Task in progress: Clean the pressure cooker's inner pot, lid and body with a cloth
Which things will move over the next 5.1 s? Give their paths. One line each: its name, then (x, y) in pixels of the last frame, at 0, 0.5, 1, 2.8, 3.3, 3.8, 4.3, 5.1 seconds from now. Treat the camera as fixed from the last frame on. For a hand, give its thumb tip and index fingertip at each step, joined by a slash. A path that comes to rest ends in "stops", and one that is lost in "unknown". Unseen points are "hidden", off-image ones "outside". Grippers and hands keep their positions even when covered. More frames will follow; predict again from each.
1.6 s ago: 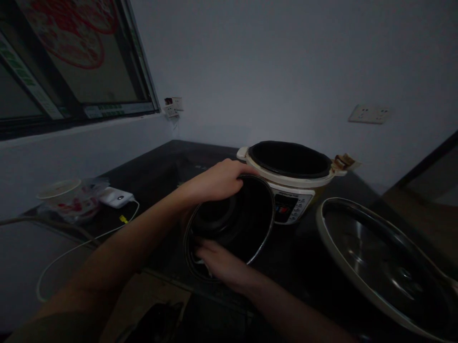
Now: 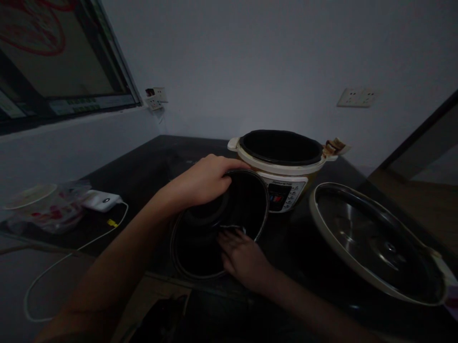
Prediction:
black inner pot: (220, 220) (217, 218) (218, 222) (214, 215) (212, 213) (215, 218) (211, 216) (215, 222)
small dark cloth: (230, 232) (236, 181) (203, 240) (181, 249) (241, 219) (179, 237) (246, 207) (249, 220)
left hand: (226, 178)/(252, 171) (223, 176)/(252, 170) (220, 181)/(248, 172) (211, 173)/(237, 162) (207, 170)/(229, 159) (212, 175)/(237, 164) (208, 171)/(232, 161) (222, 178)/(256, 176)
right hand: (219, 256)/(213, 239) (240, 197)/(230, 185) (190, 252)/(187, 236) (177, 243)/(166, 224) (227, 243)/(226, 231) (167, 250)/(170, 217) (240, 241)/(236, 219) (252, 245)/(240, 233)

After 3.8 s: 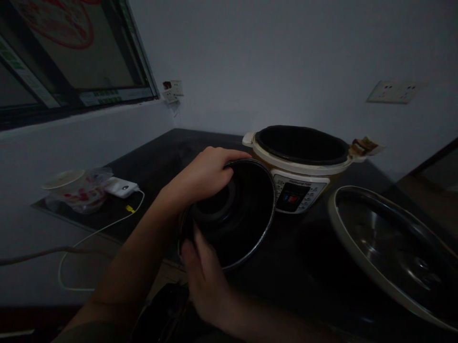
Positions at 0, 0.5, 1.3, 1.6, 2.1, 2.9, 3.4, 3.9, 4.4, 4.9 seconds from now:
black inner pot: (228, 213) (224, 210) (228, 217) (223, 220) (218, 209) (206, 218) (220, 215) (211, 215) (227, 220) (230, 224)
small dark cloth: (192, 229) (258, 204) (260, 218) (249, 218) (232, 229) (200, 240) (246, 220) (223, 235) (200, 232) (248, 212)
left hand: (228, 170)/(254, 159) (223, 166)/(248, 156) (238, 173)/(274, 173) (235, 179)/(269, 164) (141, 232)/(120, 209) (165, 231)/(141, 210) (178, 207)/(186, 170) (180, 240)/(155, 223) (190, 232)/(174, 205) (191, 234)/(180, 205)
right hand: (180, 239)/(184, 208) (250, 238)/(247, 216) (261, 243)/(250, 230) (248, 240)/(238, 230) (227, 251)/(219, 238) (195, 259)/(190, 240) (246, 238)/(238, 227) (217, 256)/(210, 240) (195, 239)/(185, 224) (240, 228)/(239, 216)

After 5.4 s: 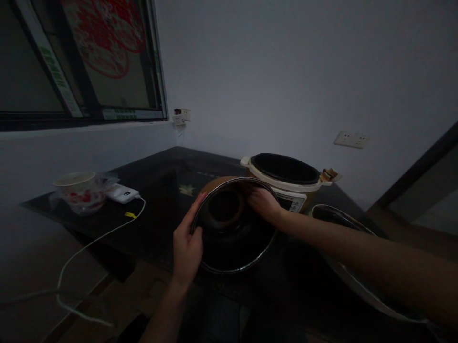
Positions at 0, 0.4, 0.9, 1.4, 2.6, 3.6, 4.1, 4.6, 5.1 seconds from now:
black inner pot: (233, 224) (234, 224) (231, 224) (228, 226) (228, 228) (231, 230) (230, 232) (229, 230) (227, 233)
small dark cloth: (250, 192) (233, 233) (200, 218) (245, 239) (208, 251) (248, 198) (260, 214) (193, 233) (236, 237)
left hand: (202, 225)/(204, 195) (202, 228)/(204, 199) (195, 229)/(196, 201) (193, 231)/(190, 205) (191, 232)/(191, 205) (198, 230)/(201, 203) (197, 229)/(200, 203) (189, 235)/(190, 208) (188, 230)/(187, 205)
right hand: (252, 200)/(238, 192) (218, 245)/(222, 236) (196, 218)/(189, 206) (236, 260)/(234, 243) (201, 278)/(196, 254) (254, 210)/(236, 206) (257, 232)/(249, 217) (188, 243)/(183, 221) (236, 264)/(226, 248)

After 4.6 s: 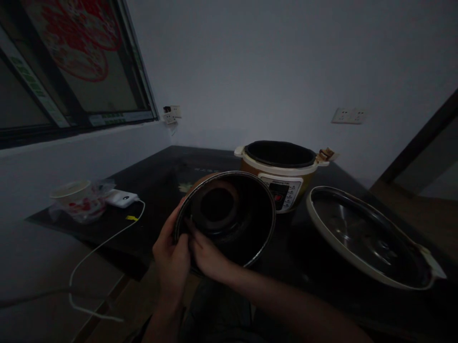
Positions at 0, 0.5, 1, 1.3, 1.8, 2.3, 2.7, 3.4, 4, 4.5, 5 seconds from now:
black inner pot: (225, 222) (224, 225) (223, 225) (222, 222) (223, 216) (219, 222) (216, 223) (220, 222) (220, 220) stops
small dark cloth: (192, 229) (237, 228) (238, 186) (252, 197) (227, 232) (195, 223) (217, 189) (224, 236) (195, 239) (237, 221) (205, 243)
left hand: (186, 231)/(183, 204) (184, 226)/(180, 202) (184, 215)/(188, 189) (184, 209)/(190, 184) (183, 208)/(187, 179) (179, 225)/(175, 190) (178, 229)/(169, 195) (182, 230)/(178, 195) (181, 230)/(177, 193) (182, 229)/(176, 193) (186, 228)/(168, 192)
right hand: (187, 239)/(181, 218) (239, 253)/(229, 239) (245, 197)/(222, 193) (250, 213)/(235, 205) (223, 246)/(225, 248) (188, 245)/(182, 222) (209, 211)/(207, 187) (217, 248)/(216, 255) (195, 245)/(197, 237) (235, 229)/(231, 228) (208, 252)/(209, 241)

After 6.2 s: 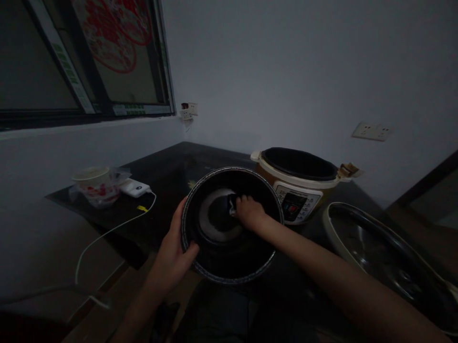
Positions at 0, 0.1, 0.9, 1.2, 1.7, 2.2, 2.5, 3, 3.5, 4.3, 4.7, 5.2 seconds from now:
black inner pot: (232, 225) (235, 226) (233, 225) (234, 228) (235, 228) (238, 232) (241, 235) (237, 233) (242, 234) (238, 231) (240, 237) (245, 240)
small dark cloth: (233, 205) (237, 217) (217, 191) (229, 198) (204, 223) (249, 214) (228, 196) (242, 206) (215, 199) (211, 221) (227, 204) (222, 216)
left hand: (200, 235)/(190, 197) (201, 236)/(192, 198) (200, 238)/(189, 199) (201, 238)/(189, 200) (199, 239)/(191, 199) (205, 240)/(195, 202) (207, 242)/(200, 205) (204, 241)/(196, 204) (205, 243)/(199, 204) (201, 243)/(194, 202) (203, 242)/(197, 202) (204, 244)/(199, 206)
right hand: (237, 209)/(236, 204) (240, 218)/(239, 214) (214, 196)/(212, 191) (235, 197)/(233, 192) (203, 232)/(198, 229) (249, 225)/(245, 226) (228, 202)/(222, 199) (242, 214)/(236, 205) (208, 214)/(203, 206) (207, 232)/(201, 228) (225, 204)/(222, 198) (220, 222)/(214, 214)

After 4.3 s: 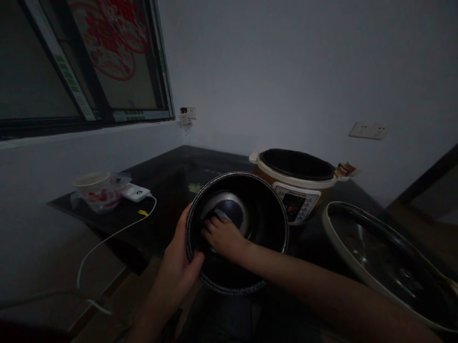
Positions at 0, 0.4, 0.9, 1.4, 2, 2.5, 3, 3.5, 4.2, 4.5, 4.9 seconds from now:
black inner pot: (238, 232) (239, 238) (244, 241) (237, 234) (236, 227) (239, 228) (243, 232) (243, 229) (239, 230) (238, 229) (234, 227)
small dark cloth: (211, 223) (227, 206) (222, 218) (229, 202) (221, 217) (232, 204) (240, 206) (249, 208) (230, 241) (238, 207) (223, 241)
left hand: (201, 245)/(194, 205) (203, 244)/(197, 204) (204, 246)/(199, 208) (203, 243)/(196, 205) (201, 244)/(194, 204) (207, 242)/(200, 203) (208, 247)/(202, 206) (210, 243)/(205, 202) (206, 244)/(200, 202) (206, 243)/(200, 203) (202, 242)/(193, 202)
right hand: (207, 234)/(202, 231) (225, 206)/(222, 201) (221, 224)/(215, 216) (228, 201)/(224, 193) (216, 232)/(209, 226) (232, 210)/(228, 196) unknown

